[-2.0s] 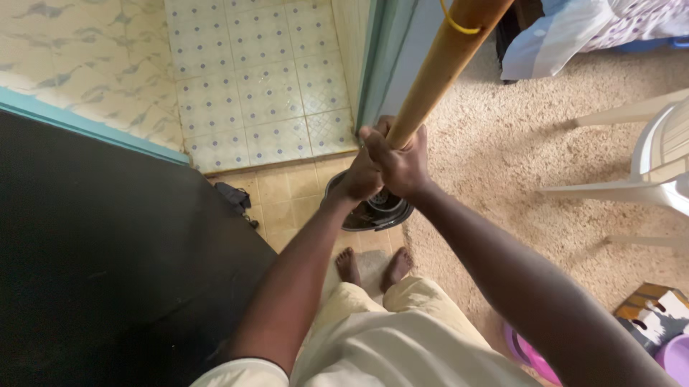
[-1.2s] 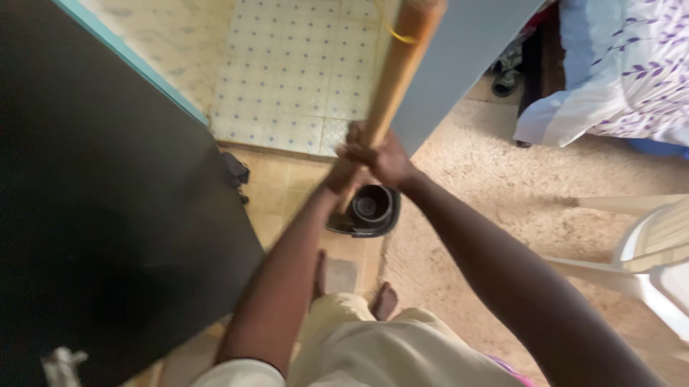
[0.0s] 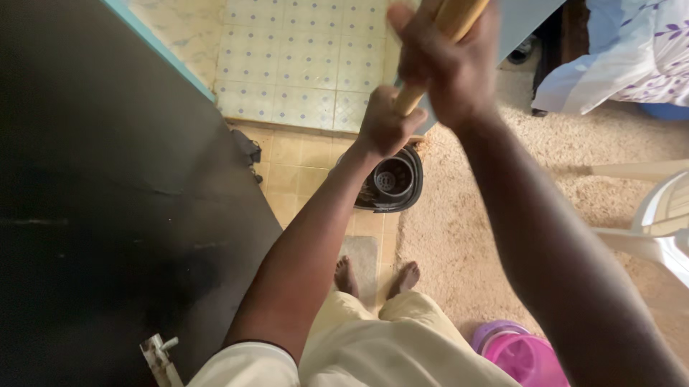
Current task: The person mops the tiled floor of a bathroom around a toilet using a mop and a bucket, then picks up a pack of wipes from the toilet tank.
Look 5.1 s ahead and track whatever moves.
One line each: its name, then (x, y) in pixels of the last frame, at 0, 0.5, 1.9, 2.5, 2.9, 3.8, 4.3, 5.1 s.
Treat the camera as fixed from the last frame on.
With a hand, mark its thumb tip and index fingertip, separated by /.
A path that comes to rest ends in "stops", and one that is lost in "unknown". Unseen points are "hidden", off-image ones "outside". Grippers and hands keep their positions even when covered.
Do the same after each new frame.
string mop with wooden handle: (405, 105) (396, 117) (418, 113) (437, 96) (444, 82) (458, 86) (419, 128) (437, 128)
left hand: (423, 114)/(418, 118) (415, 121)/(416, 127) (416, 129)/(418, 135) (437, 121)/(431, 122) (440, 104)/(437, 113) (445, 115)/(441, 128) (417, 132)/(416, 141) (445, 135)/(431, 148)
right hand: (401, 10)/(412, 41) (379, 57)/(401, 89) (389, 102)/(415, 118) (399, 101)/(433, 115) (402, 67)/(429, 103) (417, 75)/(452, 105) (391, 126)/(411, 143) outside/(624, 16)

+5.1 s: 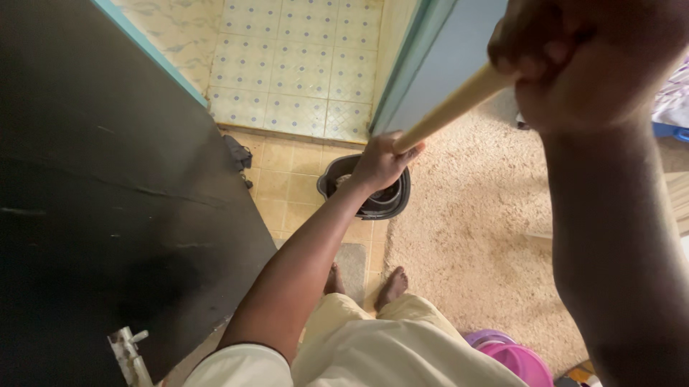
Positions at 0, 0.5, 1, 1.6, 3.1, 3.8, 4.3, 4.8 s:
string mop with wooden handle: (411, 139) (421, 117) (425, 121) (407, 133) (458, 97) (463, 116) (474, 108) (461, 118)
left hand: (424, 145)/(411, 157) (436, 111)/(425, 128) (443, 127)/(434, 128) (414, 143)/(411, 138) (462, 117)/(450, 112) (470, 144)/(450, 139) (484, 108)/(471, 127) (477, 143)/(454, 137)
right hand: outside/(568, 42) (432, 99)/(416, 100) (385, 144)/(385, 136) (400, 101)/(407, 124) (435, 82)/(442, 106) outside/(565, 11) (531, 2)/(520, 41) unknown

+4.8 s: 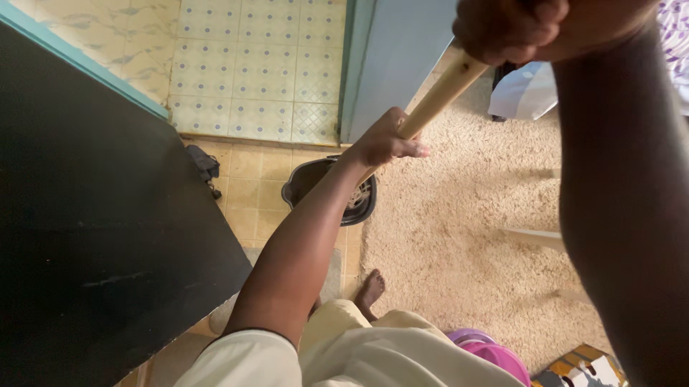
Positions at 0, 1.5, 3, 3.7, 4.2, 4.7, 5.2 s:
string mop with wooden handle: (410, 128) (422, 117) (439, 132) (458, 94) (456, 90) (454, 97) (458, 98)
left hand: (427, 153)/(404, 148) (441, 131)/(427, 144) (449, 137)/(431, 146) (463, 84)/(454, 93) (460, 83)/(458, 97) (467, 91)/(469, 96) (467, 92)/(463, 98)

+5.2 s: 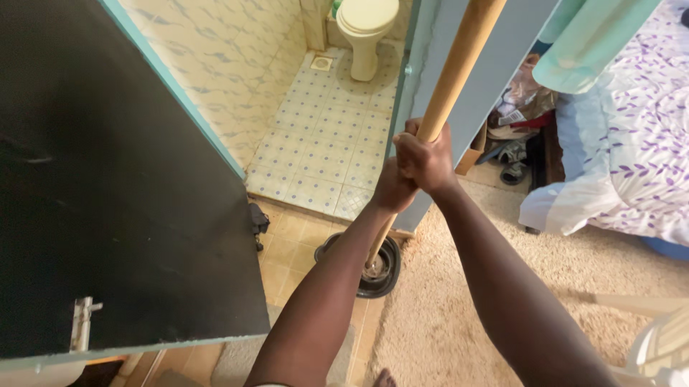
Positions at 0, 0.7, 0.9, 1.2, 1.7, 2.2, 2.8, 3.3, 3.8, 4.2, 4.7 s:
string mop with wooden handle: (412, 167) (415, 188) (416, 182) (417, 180) (439, 173) (429, 167) (404, 156) (382, 138) (357, 63) outside outside
left hand: (430, 169)/(428, 174) (440, 196)/(424, 190) (440, 179)/(425, 182) (435, 171)/(431, 179) (457, 183)/(455, 188) (445, 181)/(439, 186) (404, 171)/(401, 178) (377, 169)/(375, 171) (368, 73)/(371, 85) outside/(351, 9) outside
right hand: (400, 138)/(416, 153) (446, 148)/(444, 165) (427, 133)/(445, 154) (409, 119)/(432, 144) (457, 107)/(469, 134) (439, 101)/(451, 123) (378, 149)/(387, 160) (359, 120)/(365, 139) (336, 14)/(350, 27) outside outside

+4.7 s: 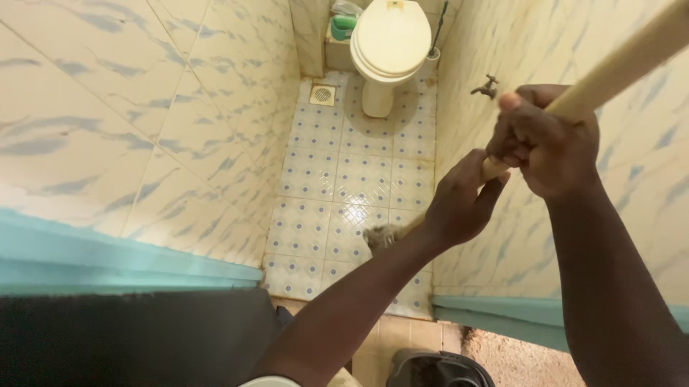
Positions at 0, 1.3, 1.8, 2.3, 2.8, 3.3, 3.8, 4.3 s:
string mop with wooden handle: (490, 169) (438, 15) (408, 4) (404, 23) (399, 12) (399, 16) (402, 31) (447, 21)
left hand: (506, 176)/(495, 169) (438, 35)/(435, 33) (407, 21)/(405, 19) (403, 43)/(401, 42) (403, 27)/(401, 29) (405, 36)/(401, 35) (405, 50)/(403, 49) (456, 44)/(455, 45)
right hand: (513, 103)/(530, 138) outside outside outside/(415, 6) outside outside outside/(428, 3) outside

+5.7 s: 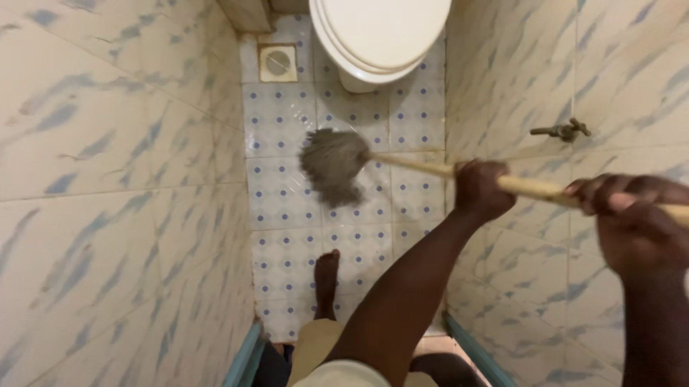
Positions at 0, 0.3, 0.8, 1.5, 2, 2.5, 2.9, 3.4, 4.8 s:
string mop with wooden handle: (515, 186) (579, 216) (485, 222) (573, 254) (565, 303) (524, 354) (496, 374) (488, 364) (534, 341)
left hand: (508, 185)/(504, 184) (565, 218)/(565, 213) (466, 225)/(464, 222) (556, 246)/(553, 245) (543, 298)/(546, 292) (500, 340)/(503, 338) (463, 346)/(470, 343) (485, 342)/(474, 334) (521, 306)/(506, 298)
right hand: (618, 201)/(624, 232) (681, 257)/outside (583, 239)/(576, 256) outside (640, 374)/outside outside outside outside outside

